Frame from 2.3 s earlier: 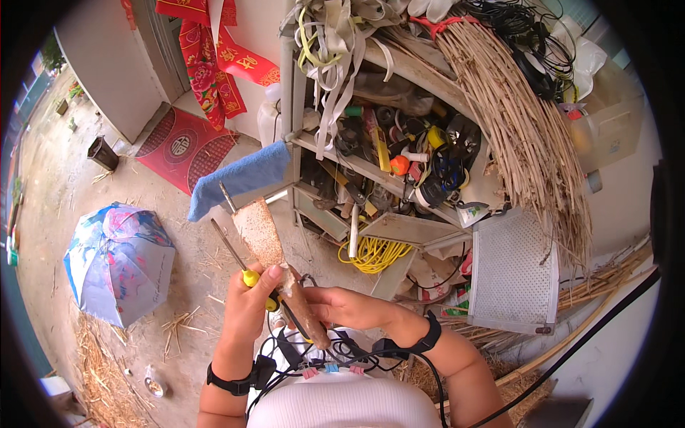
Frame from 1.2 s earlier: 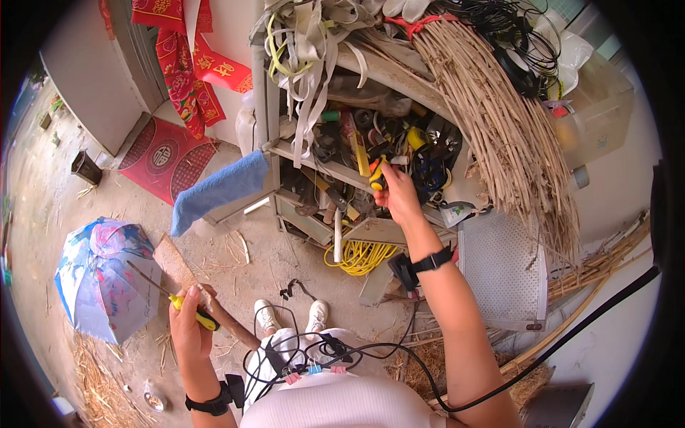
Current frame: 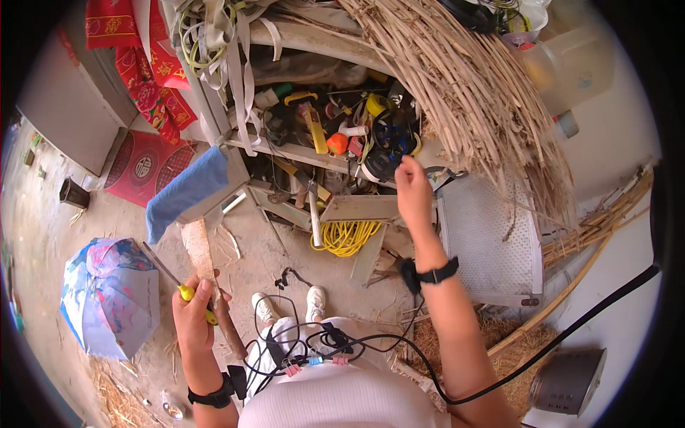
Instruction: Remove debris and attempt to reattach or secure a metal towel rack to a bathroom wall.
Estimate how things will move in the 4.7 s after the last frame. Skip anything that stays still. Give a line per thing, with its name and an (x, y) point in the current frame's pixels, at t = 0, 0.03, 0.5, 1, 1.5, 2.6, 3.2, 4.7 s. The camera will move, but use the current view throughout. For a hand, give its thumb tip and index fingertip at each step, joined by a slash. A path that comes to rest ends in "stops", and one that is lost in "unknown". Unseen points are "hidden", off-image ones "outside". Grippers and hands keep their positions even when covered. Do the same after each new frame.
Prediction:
rusty putty knife with wooden handle: (209, 280) (210, 280) (194, 296) (196, 291) (196, 291) (199, 286) (196, 278) (56, 337)
yellow-handled screwdriver: (186, 291) (187, 293) (175, 307) (178, 302) (177, 302) (181, 296) (178, 293) (57, 350)
left hand: (205, 279)/(215, 274) (207, 280)/(216, 275) (188, 293)/(197, 288) (192, 287)/(201, 282) (191, 287)/(201, 283) (198, 284)/(204, 275) (195, 278)/(200, 269) (55, 338)/(59, 340)
right hand: (395, 174)/(399, 165) (400, 162)/(405, 155) (390, 143)/(405, 136) (393, 144)/(407, 134) (406, 132)/(416, 126) (399, 157)/(403, 153) (351, 204)/(348, 200) (92, 280)/(93, 276)

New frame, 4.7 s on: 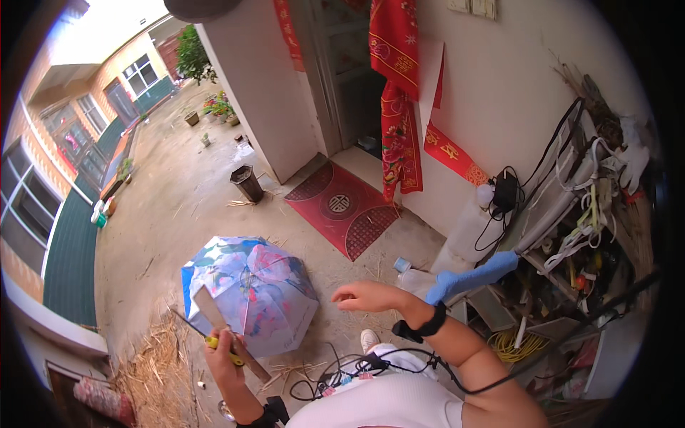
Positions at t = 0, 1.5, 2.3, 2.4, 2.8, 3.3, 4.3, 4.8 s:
rusty putty knife with wooden handle: (225, 330) (250, 136) (256, 121) (256, 124) (257, 148) (245, 176) (276, 135) (331, 82)
yellow-handled screwdriver: (212, 341) (242, 138) (250, 122) (250, 125) (249, 147) (255, 142) (267, 131) (322, 81)
left hand: (224, 330)/(225, 334) (251, 136)/(251, 139) (256, 121)/(255, 123) (255, 124)/(255, 126) (252, 148)/(252, 148) (242, 174)/(240, 173) (270, 133)/(272, 132) (327, 83)/(327, 84)
right hand: (341, 309)/(334, 302) (317, 147)/(318, 150) (315, 137)/(315, 140) (315, 141)/(315, 144) (305, 173)/(306, 175) (300, 197)/(303, 197) (322, 165)/(323, 167) (371, 89)/(371, 91)

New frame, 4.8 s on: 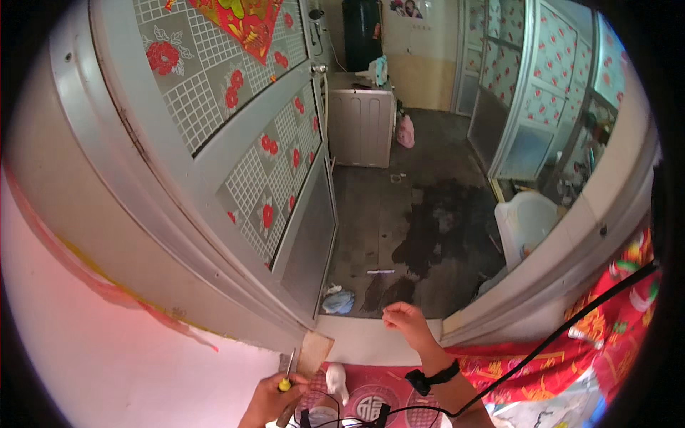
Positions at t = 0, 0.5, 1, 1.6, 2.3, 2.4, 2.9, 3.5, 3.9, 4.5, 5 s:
rusty putty knife with wooden handle: (306, 370) (373, 160) (433, 101) (486, 93) (541, 104) (550, 107) (587, 130) (621, 172) (641, 198) (652, 211) (654, 213)
yellow-handled screwdriver: (285, 384) (366, 171) (428, 105) (481, 93) (536, 102) (545, 105) (582, 127) (617, 169) (637, 195) (649, 207) (651, 210)
small metal screw: hidden (426, 156) (443, 107) (489, 98) (542, 106) (550, 109) (594, 139) (638, 180) hidden hidden hidden
left hand: (305, 386)/(304, 384) (383, 169)/(383, 171) (440, 110)/(439, 110) (487, 98)/(488, 97) (540, 108)/(541, 107) (549, 110)/(549, 109) (585, 131)/(586, 133) (619, 172)/(619, 173) (639, 197)/(639, 198) (649, 207)/(650, 207) (651, 208)/(652, 209)
right hand: (388, 313)/(385, 312) (427, 159)/(429, 157) (446, 109)/(447, 109) (491, 96)/(488, 99) (544, 105)/(542, 107) (552, 108)/(550, 109) (594, 138)/(593, 139) (638, 179)/(637, 181) unknown

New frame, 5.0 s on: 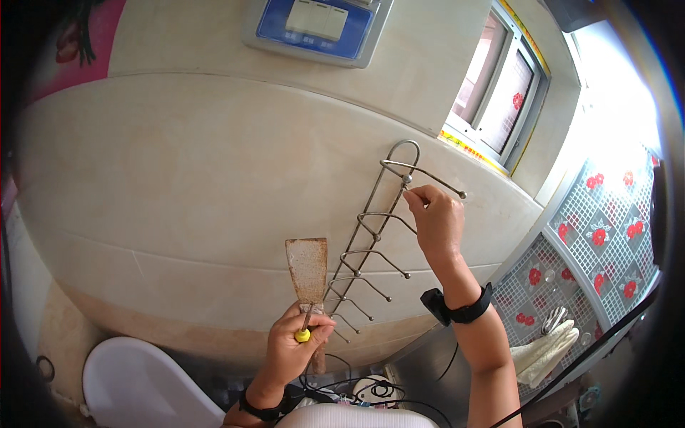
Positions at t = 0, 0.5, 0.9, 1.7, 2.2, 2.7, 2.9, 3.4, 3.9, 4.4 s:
rusty putty knife with wooden handle: (310, 302) (305, 299) (301, 298) (300, 299) (295, 298) (293, 300) (297, 301) (329, 307) (346, 351) (374, 323)
yellow-handled screwdriver: (303, 335) (294, 331) (290, 329) (289, 331) (286, 331) (283, 332) (287, 333) (320, 337) (344, 382) (366, 374)
small metal screw: (406, 189) (412, 190) (409, 188) (408, 189) (410, 184) (410, 190) (411, 193) (356, 321) (366, 360) (383, 352)
left hand: (331, 328)/(330, 324) (322, 325)/(322, 321) (319, 324)/(318, 320) (316, 325)/(316, 321) (314, 325)/(313, 321) (311, 325)/(311, 321) (314, 326)/(315, 323) (350, 329)/(349, 318) (367, 367)/(365, 360) (384, 355)/(381, 352)
right hand: (408, 193)/(413, 198) (414, 196)/(418, 200) (410, 194)/(412, 202) (415, 191)/(420, 196) (414, 188)/(419, 204) (409, 195)/(418, 203) (411, 198)/(421, 207) (368, 318)/(361, 329) (379, 373)/(362, 360) (383, 369)/(366, 342)

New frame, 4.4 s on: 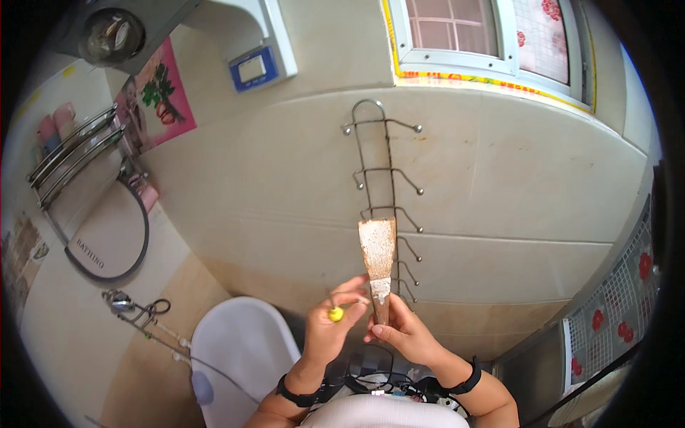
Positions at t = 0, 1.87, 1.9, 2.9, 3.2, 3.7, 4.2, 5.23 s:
rusty putty knife with wooden handle: (380, 278) (410, 200) (410, 200) (422, 204) (432, 192) (443, 176) (427, 208) (434, 188)
yellow-handled screwdriver: (336, 314) (316, 216) stops
small metal screw: (364, 301) (332, 209) (332, 210) (328, 206) stops
left hand: (361, 303)/(363, 301) (332, 209)/(337, 210) (331, 210)/(336, 211) (326, 204)/(334, 209) (328, 203)/(335, 208) stops
right hand: (375, 327)/(372, 296) (392, 222)/(401, 212) (392, 222)/(400, 213) (412, 226)/(421, 206) (435, 213)/(435, 189) (466, 192)/(449, 164) (422, 231)/(430, 210) (443, 205)/(446, 183)

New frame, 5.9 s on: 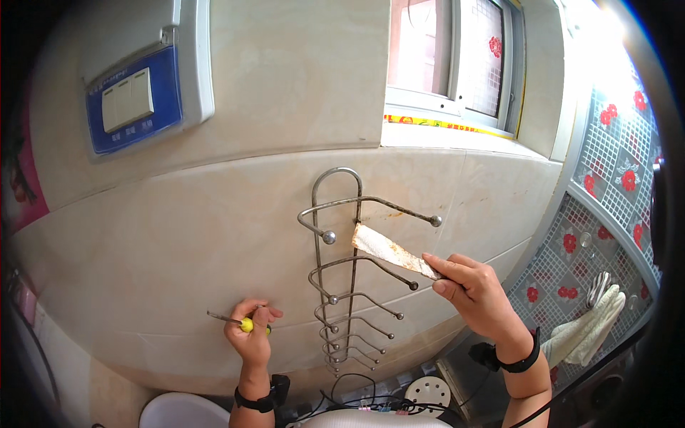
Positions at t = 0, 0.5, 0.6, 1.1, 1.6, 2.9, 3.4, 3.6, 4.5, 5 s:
rusty putty knife with wooden handle: (415, 263) (419, 255) (421, 254) (420, 256) (413, 312) (380, 289) (382, 287) (397, 307) (468, 342) (464, 377)
yellow-handled screwdriver: (246, 324) (247, 324) (247, 324) (246, 324) (240, 320) (246, 324) (248, 322) (238, 324) (360, 389) (421, 369)
small metal screw: (261, 306) (263, 306) (261, 306) (261, 306) (255, 300) (266, 308) (267, 306) (255, 308) (385, 374) (440, 362)
left hand: (262, 306)/(264, 304) (263, 306)/(264, 303) (263, 306)/(263, 303) (263, 306)/(264, 303) (255, 300)/(257, 298) (266, 309)/(267, 306) (269, 307)/(270, 305) (258, 309)/(259, 308) (382, 375)/(382, 370) (439, 366)/(438, 363)
right hand: (436, 285)/(429, 259) (445, 273)/(439, 237) (446, 272)/(439, 236) (439, 280)/(431, 250) (432, 332)/(424, 301) (377, 319)/(363, 299) (388, 321)/(398, 287) (409, 347)/(413, 315) (452, 364)/(457, 359) (461, 393)/(464, 390)

